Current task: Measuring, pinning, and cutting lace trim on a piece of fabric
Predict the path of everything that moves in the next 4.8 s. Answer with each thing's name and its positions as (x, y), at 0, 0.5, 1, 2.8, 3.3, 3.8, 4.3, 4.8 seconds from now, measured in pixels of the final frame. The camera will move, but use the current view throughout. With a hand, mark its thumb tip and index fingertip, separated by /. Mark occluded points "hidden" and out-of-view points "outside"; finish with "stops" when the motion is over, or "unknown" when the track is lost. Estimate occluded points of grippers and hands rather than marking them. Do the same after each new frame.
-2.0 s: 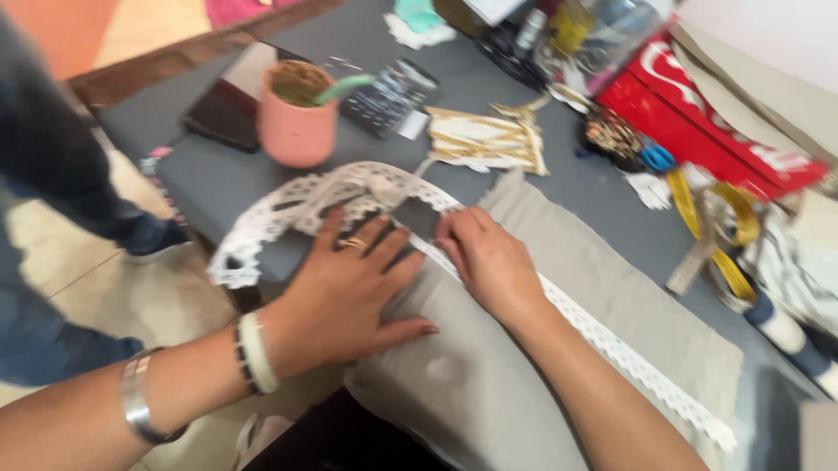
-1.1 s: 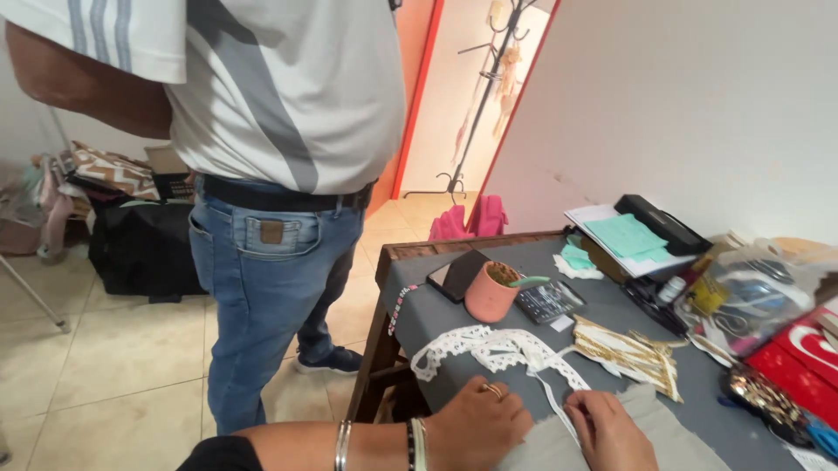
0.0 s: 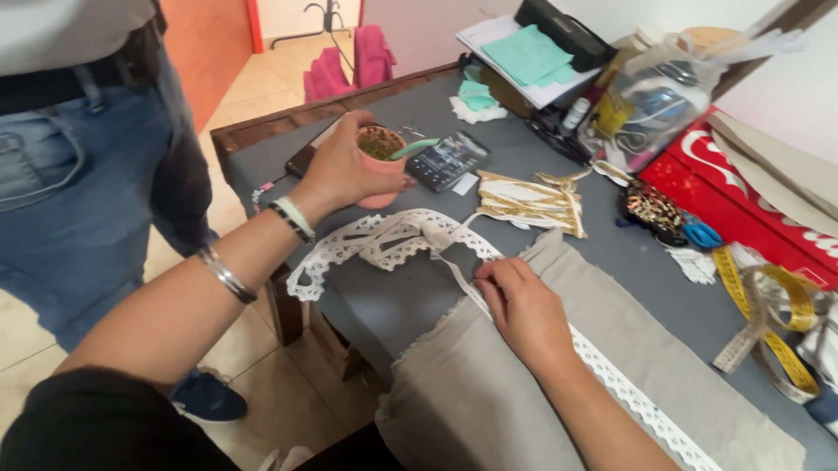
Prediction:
pink mate cup with green straw: (380, 164) (440, 320) (468, 462) (392, 203) (390, 179) (407, 157) (407, 157) hidden
left hand: (412, 187)/(373, 115) (471, 385)/(480, 308) outside/(509, 437) (401, 197)/(365, 207) (266, 236)/(249, 244) (402, 289)/(403, 259) (438, 327)/(433, 300) (422, 323)/(424, 327)

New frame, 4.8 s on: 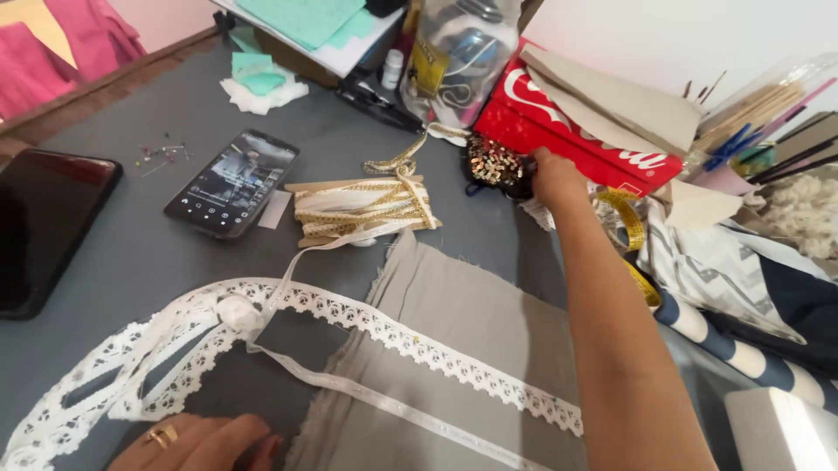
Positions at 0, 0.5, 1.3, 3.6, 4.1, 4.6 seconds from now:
blue-handled scissors: (536, 173) (532, 169) hidden outside outside outside
left hand: (265, 433)/(270, 438) (269, 439)/(256, 458) (252, 428)/(235, 384) unknown
right hand: (541, 174)/(534, 159) (535, 177)/(548, 163) outside outside outside outside

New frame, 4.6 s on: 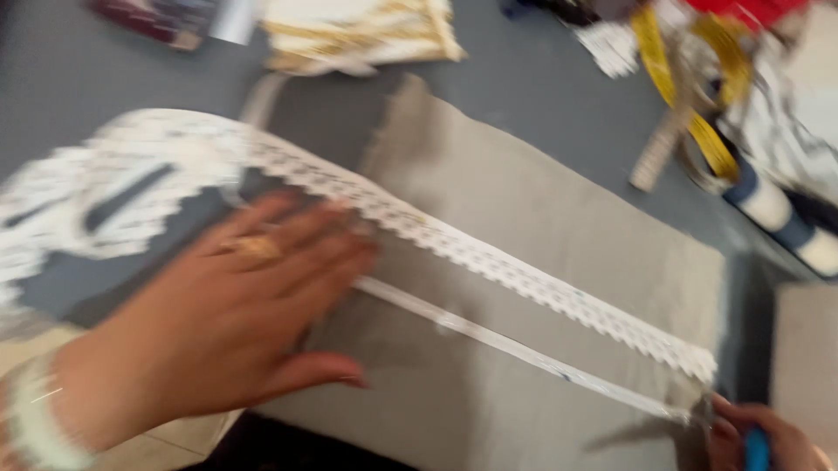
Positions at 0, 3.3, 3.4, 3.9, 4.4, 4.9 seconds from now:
blue-handled scissors: (757, 449) (316, 362) (321, 366) (316, 365) (307, 361) (312, 358)
narrow white ribbon: (242, 157) (161, 154) (176, 158) (188, 160) (174, 158) (165, 159)
left hand: (359, 377)/(373, 253) (161, 274)/(184, 264) (178, 275)/(198, 266) (215, 264)/(231, 250) (208, 280)/(230, 261) (204, 281)/(228, 259)
right hand: (709, 409)/(723, 417) (294, 387)/(262, 405) (295, 389)/(262, 411) (305, 385)/(264, 421) (294, 390)/(256, 428) (296, 379)/(255, 422)

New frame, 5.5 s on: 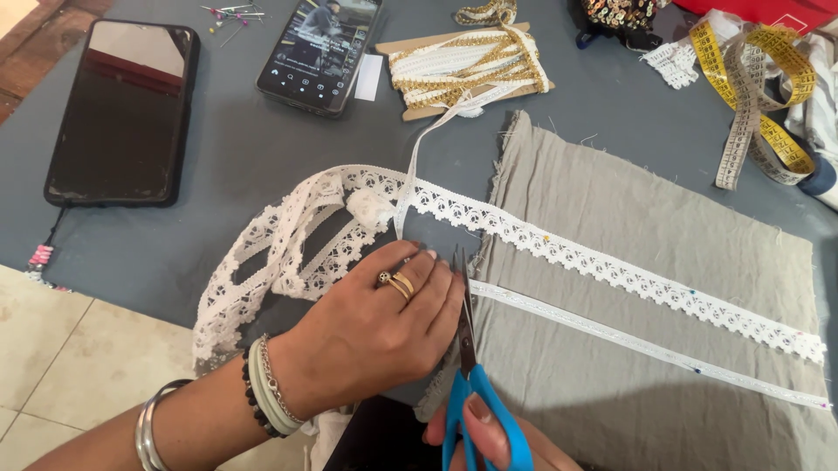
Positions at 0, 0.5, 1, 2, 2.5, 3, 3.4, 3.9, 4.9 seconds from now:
blue-handled scissors: (469, 369) (473, 366) (497, 379) (518, 325) (520, 320) (517, 322) (512, 309) (510, 298) (506, 298)
long white lace trim: (291, 235) (291, 235) (291, 235) (291, 235) (297, 264) (313, 258) (354, 254) (348, 266) (339, 274)
narrow white ribbon: (405, 199) (412, 203) (446, 260) (403, 264) stops
left hand: (447, 296)/(458, 277) (454, 293)/(458, 281) (468, 207)/(452, 186) (503, 159)/(444, 176) (458, 247)/(445, 192) (471, 205)/(413, 179) (503, 206)/(460, 199) (503, 217)/(469, 229) (490, 208)/(474, 231)
right hand: (461, 390)/(428, 432) (448, 372)/(412, 409) (501, 393)/(453, 435) (510, 325)/(453, 368) (525, 318)/(468, 347) (524, 320)/(461, 352) (507, 311)/(457, 349) (496, 306)/(452, 349) (491, 310)/(453, 358)

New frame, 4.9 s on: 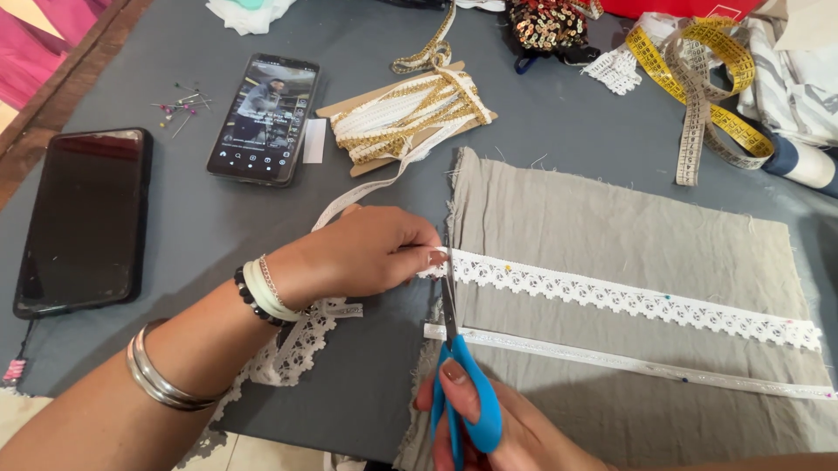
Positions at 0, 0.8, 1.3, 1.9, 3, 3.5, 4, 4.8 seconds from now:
blue-handled scissors: (454, 343) (461, 340) (459, 326) (526, 278) hidden (654, 135) stops
long white lace trim: (291, 343) (292, 346) (292, 347) (288, 336) outside (350, 297) (257, 279) (273, 254)
left hand: (436, 251)/(425, 275) (439, 245)/(409, 270) (436, 246)/(407, 270) (428, 233)/(405, 261) outside/(621, 307) (315, 335)/(302, 325) outside/(131, 124) (556, 355)/(540, 259)
right hand: (443, 357)/(416, 409) (448, 355)/(428, 410) (449, 333)/(433, 392) (530, 315)/(483, 336) (753, 217)/(673, 217) outside outside (756, 412)/(764, 325)

